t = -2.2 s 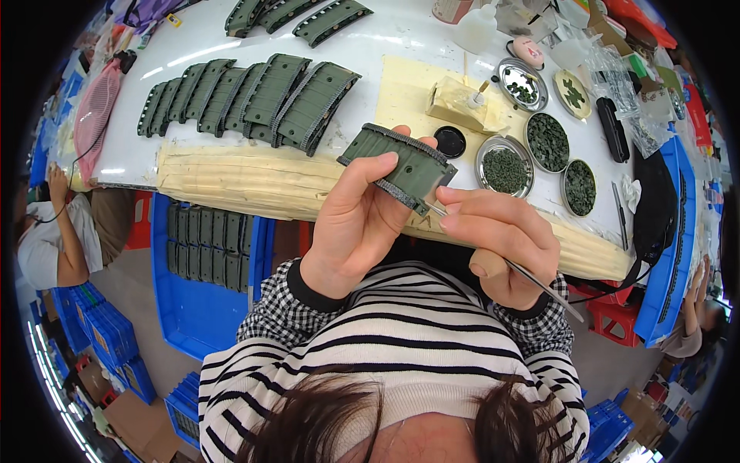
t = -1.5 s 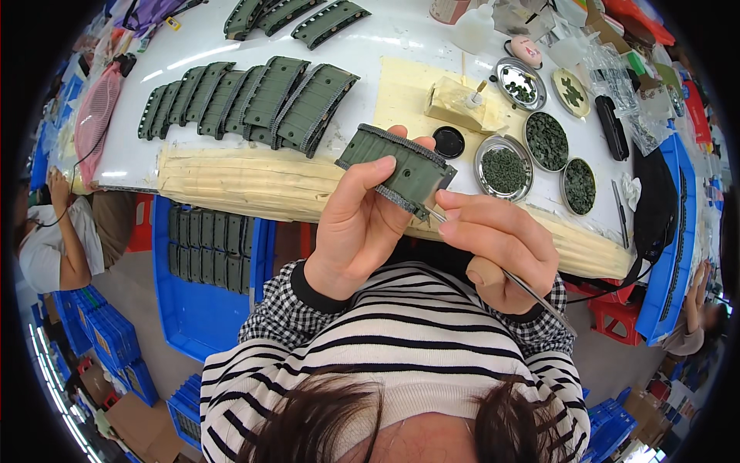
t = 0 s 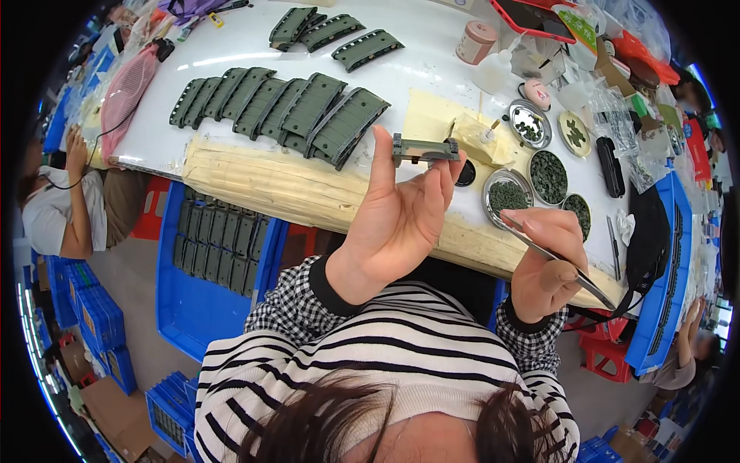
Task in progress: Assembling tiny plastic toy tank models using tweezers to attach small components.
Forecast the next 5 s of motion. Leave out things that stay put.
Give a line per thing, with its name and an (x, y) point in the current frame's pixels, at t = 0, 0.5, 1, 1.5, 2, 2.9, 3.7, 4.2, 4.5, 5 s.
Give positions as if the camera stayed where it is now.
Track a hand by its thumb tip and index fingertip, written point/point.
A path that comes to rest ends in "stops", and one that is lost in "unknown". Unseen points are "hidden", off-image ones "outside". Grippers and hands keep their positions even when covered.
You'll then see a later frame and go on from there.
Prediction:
green toy tank hull: (425, 150) (425, 148) (442, 223) (443, 212) (437, 208) (445, 220) (444, 220) (438, 217) stops
metal tweezers: (555, 259) (546, 261) (602, 194) (553, 172) (577, 203) (506, 252) (520, 262) (511, 267) (594, 221) (583, 213)
left hand: (370, 132)/(447, 143) (369, 133)/(443, 146) (414, 208)/(424, 185) (432, 220)/(440, 176) (439, 229)/(444, 180) (444, 243)/(451, 197) (442, 242)/(450, 196) (441, 237)/(446, 188) stops
right hand: (568, 281)/(526, 220) (554, 276)/(524, 220) (582, 184)/(579, 178) (547, 175)/(551, 169) (557, 187)/(559, 171) (490, 203)/(488, 185) (482, 212)/(487, 193) (494, 223)/(506, 194) (582, 214)/(587, 212) (573, 216)/(579, 214)

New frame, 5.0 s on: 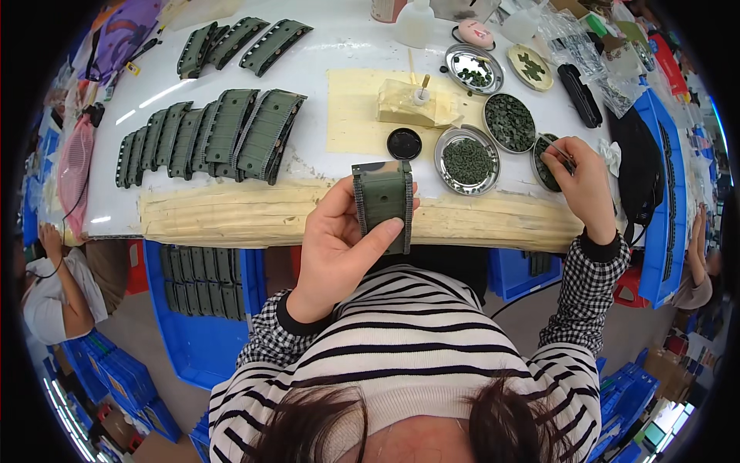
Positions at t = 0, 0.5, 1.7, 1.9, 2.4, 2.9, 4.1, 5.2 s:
green toy tank hull: (384, 205) (388, 206) (400, 210) (405, 213) (398, 223) (401, 217) (385, 212) hidden
metal tweezers: (560, 152) (580, 162) (547, 208) (507, 247) (449, 256) (450, 266) (458, 96) (527, 166)
thin glue applicator needle: (424, 83) (424, 83) (424, 83) (424, 83) (424, 83) (424, 83) (423, 80) (419, 148)
left hand: (396, 226)/(390, 170) (397, 227)/(393, 172) (405, 233)/(401, 181) (409, 234)/(405, 178) (402, 231)/(405, 168) (398, 233)/(404, 170) (380, 204)/(395, 155) unknown
right hand: (549, 157)/(556, 154) (561, 154)/(567, 154) (469, 188)/(473, 171) (446, 198)/(449, 179) (430, 205)/(422, 178) (422, 217)/(416, 189) (444, 96)/(433, 75) (444, 136)/(432, 126)

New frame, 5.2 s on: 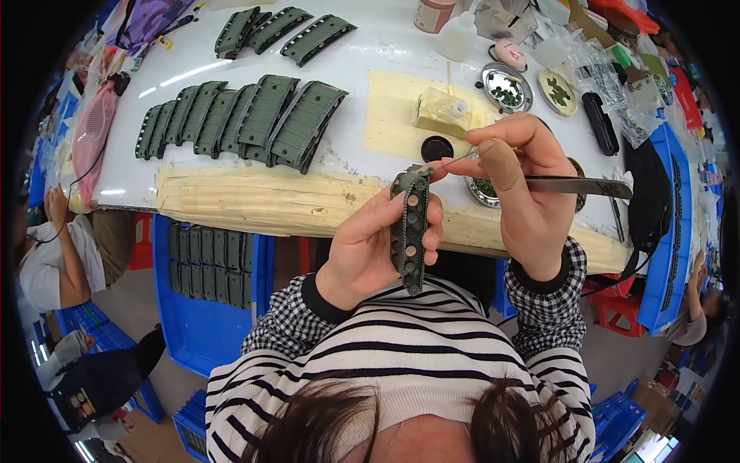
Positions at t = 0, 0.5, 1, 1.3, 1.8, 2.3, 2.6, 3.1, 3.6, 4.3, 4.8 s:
green toy tank hull: hidden (410, 224) (411, 191) (405, 204) (405, 204) (419, 195) (417, 199) (422, 205) (416, 212) (231, 95) (229, 111)
metal tweezers: (555, 185) (564, 167) (556, 168) (540, 188) (533, 191) (512, 123) (485, 126) (509, 264) (518, 265) (534, 253) (538, 244)
thin glue applicator needle: (462, 156) (480, 135) (489, 109) (456, 156) (452, 155) (475, 101) (464, 103) stops
right hand: (485, 148)/(474, 137) (502, 122)/(492, 117) (507, 106)/(508, 99) (477, 147)/(466, 140) (465, 148)/(454, 144) (492, 99)/(490, 91) (478, 113)/(472, 97) (446, 203)/(449, 173) (457, 205)/(465, 164) (486, 197)/(488, 179) (492, 195)/(492, 178)

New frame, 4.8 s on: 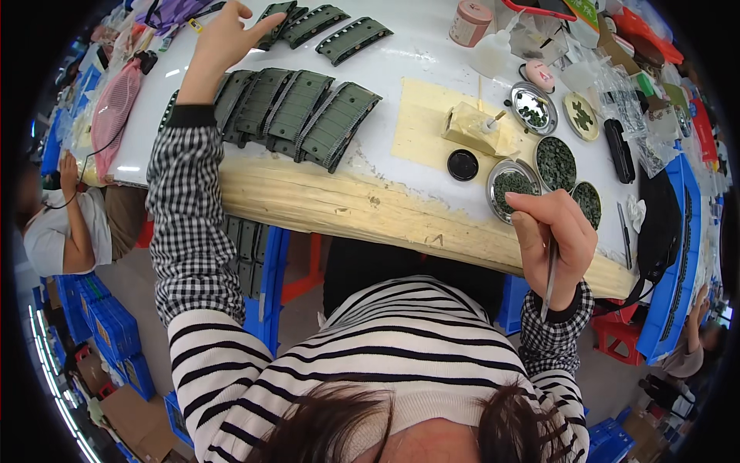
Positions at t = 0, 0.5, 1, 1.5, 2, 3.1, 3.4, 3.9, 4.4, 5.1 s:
green toy tank hull: (273, 24) outside (432, 201) (438, 213) (438, 214) (455, 234) (456, 249) (455, 250) (454, 247) (407, 210)
metal tweezers: (552, 264) (596, 258) (559, 202) (557, 191) (558, 192) (537, 231) (544, 226) (539, 226) (536, 226) (524, 183)
left hand: (265, 22)/(241, 19) outside (399, 197)/(423, 172) (434, 214)/(442, 187) (442, 210)/(447, 171) (443, 183)/(453, 219) (445, 187)/(453, 228) (442, 184)/(452, 227) (442, 188)/(463, 211) (407, 211)/(422, 166)
right hand: (512, 213)/(515, 196) (630, 263)/(562, 201) (527, 187)/(526, 175) (524, 183)/(524, 175) (525, 183)/(524, 177) (492, 224)/(485, 207) (500, 227)/(492, 208) (494, 226)/(486, 208) (502, 217)/(486, 207) (487, 171)/(482, 162)

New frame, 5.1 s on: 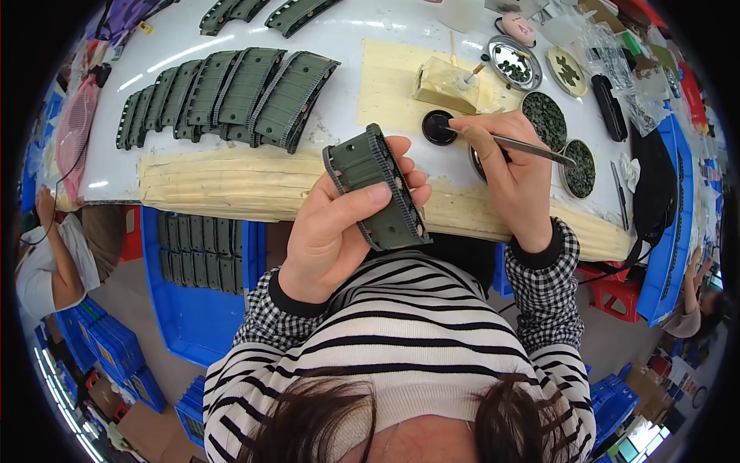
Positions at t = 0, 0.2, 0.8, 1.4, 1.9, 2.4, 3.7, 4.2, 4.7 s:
green toy tank hull: (375, 189) (371, 183) (369, 166) (373, 168) (373, 169) (373, 171) (384, 178) stops
metal tweezers: (511, 144) (510, 143) (532, 214) (523, 211) (520, 217) (518, 226) (514, 266) (511, 273) (523, 268)
left hand: (378, 187)/(392, 134) (366, 179)/(375, 130) (362, 154)/(359, 120) (363, 154)/(368, 125) (364, 153)/(369, 126) (368, 155)/(371, 126) (372, 162)/(382, 129) (369, 166)/(384, 130) (369, 161)/(388, 126)
right hand: (467, 133)/(461, 123) (466, 134)/(459, 125) (486, 204)/(470, 182) (470, 202)/(458, 181) (466, 205)/(457, 184) (457, 214)/(454, 190) (464, 259)/(453, 226) (459, 256)/(454, 226) (471, 270)/(467, 229)

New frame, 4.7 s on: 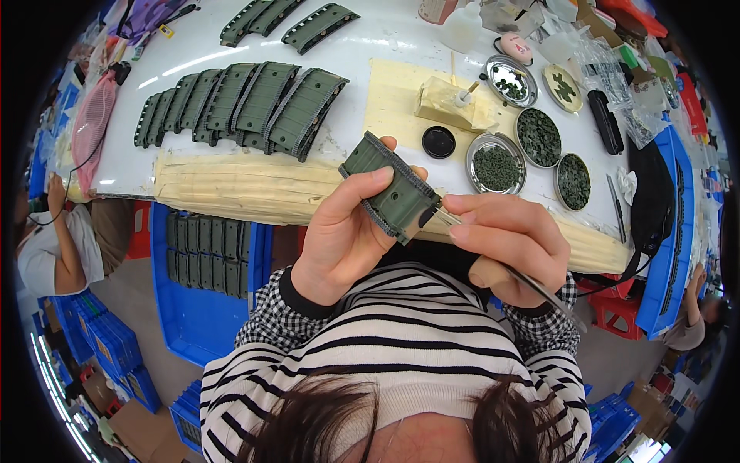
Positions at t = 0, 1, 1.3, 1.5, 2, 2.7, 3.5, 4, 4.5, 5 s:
green toy tank hull: (391, 188) (365, 156) (389, 160) (394, 162) (398, 164) (395, 173) (387, 173) stops
metal tweezers: (511, 267) (509, 270) (507, 268) (500, 263) (499, 256) (494, 276) (531, 245) stops
left hand: (373, 171)/(391, 140) (331, 142)/(363, 107) (309, 142)/(383, 128) (323, 135)/(379, 141) (323, 139)/(379, 141) (319, 150)/(391, 130) (355, 183)/(353, 97) unknown
right hand: (462, 270)/(458, 231) (459, 263)/(464, 222) (451, 261)/(458, 214) (451, 254)/(451, 209) (450, 246)/(446, 201) (441, 265)/(450, 218) (477, 243)/(483, 202) (473, 242)/(480, 201) (469, 245)/(468, 207) (472, 247)/(469, 206)

